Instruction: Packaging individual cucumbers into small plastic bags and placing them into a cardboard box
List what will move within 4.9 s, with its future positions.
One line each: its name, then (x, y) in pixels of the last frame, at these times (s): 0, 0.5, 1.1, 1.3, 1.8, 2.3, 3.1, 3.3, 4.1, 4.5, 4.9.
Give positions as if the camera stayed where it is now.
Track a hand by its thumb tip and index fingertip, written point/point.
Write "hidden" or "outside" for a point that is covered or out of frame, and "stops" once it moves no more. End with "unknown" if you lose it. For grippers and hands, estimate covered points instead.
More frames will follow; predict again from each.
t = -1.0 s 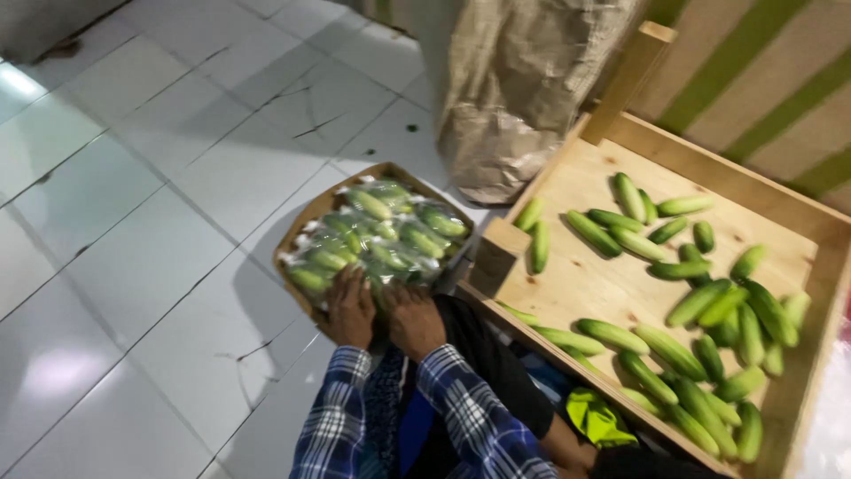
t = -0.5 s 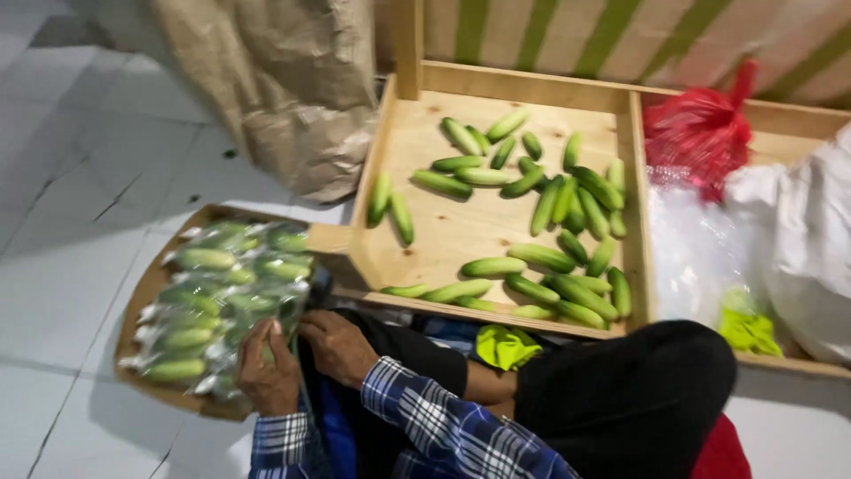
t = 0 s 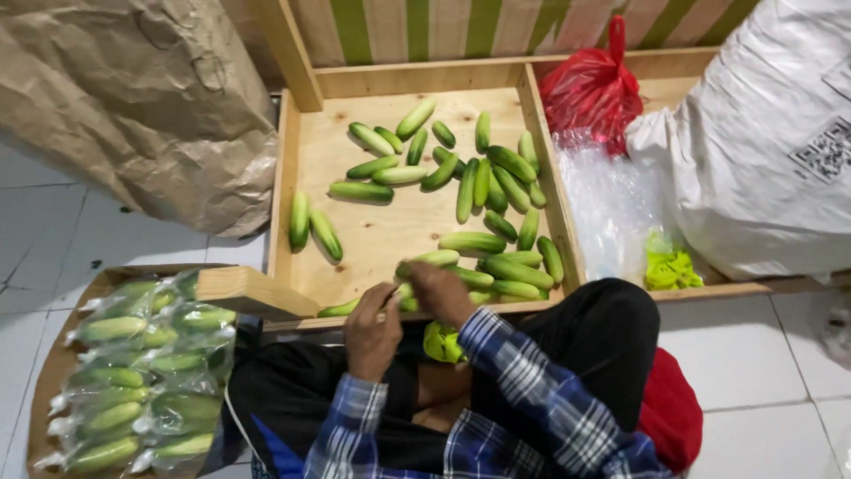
green cucumber: (469, 277) (461, 271) (451, 265) (435, 266) (412, 274) (394, 277) (410, 295) (415, 299) (441, 340) (414, 315) (434, 331)
lime green cloth: (444, 342) (444, 342) (444, 342) (444, 342) (450, 341) (442, 345) (442, 321) (427, 340) (450, 312) (428, 359) (444, 276)
left hand: (398, 295)/(398, 286) (455, 293)/(461, 272) (442, 264)/(424, 260) (444, 258)/(434, 258) (402, 263)/(404, 274) (378, 265)/(387, 251) (390, 277)/(399, 261) (395, 282)/(406, 269) (412, 310)/(430, 284) (392, 298)/(394, 276) (410, 302)/(422, 278)
right hand: (411, 291)/(403, 267) (463, 279)/(464, 274) (456, 269)/(454, 256) (444, 279)/(442, 256) (429, 355)/(455, 348) (448, 354)/(455, 348) (439, 344)/(453, 296) (439, 354)/(426, 335) (467, 327)/(457, 304) (445, 383)/(432, 360) (446, 277)/(437, 260)

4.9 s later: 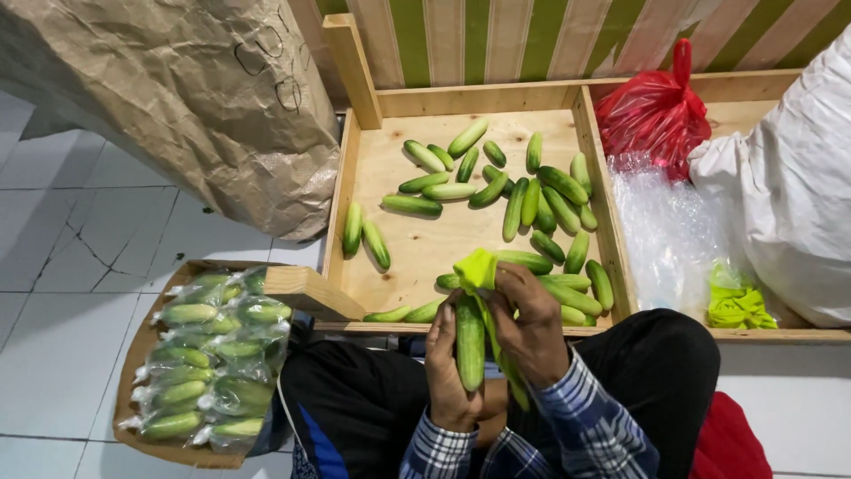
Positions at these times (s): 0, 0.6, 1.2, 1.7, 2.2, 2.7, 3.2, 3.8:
green cucumber: (469, 339) (461, 341) (461, 344) (463, 352) (450, 334) (442, 332) (451, 340) (461, 345)
lime green cloth: (483, 286) (475, 302) (471, 289) (472, 307) (456, 377) (464, 362) (466, 288) (469, 286)
left hand: (448, 309)/(462, 287) (442, 311)/(457, 287) (440, 311)/(455, 291) (446, 316)/(453, 292) (423, 312)/(442, 289) (418, 312)/(454, 295) (433, 316)/(436, 292) (440, 319)/(450, 299)
right hand: (485, 288)/(477, 270) (485, 292)/(474, 276) (477, 287)/(469, 269) (487, 320)/(479, 302) (465, 394)/(468, 368) (471, 389)/(468, 364) (472, 299)/(465, 283) (476, 295)/(470, 279)

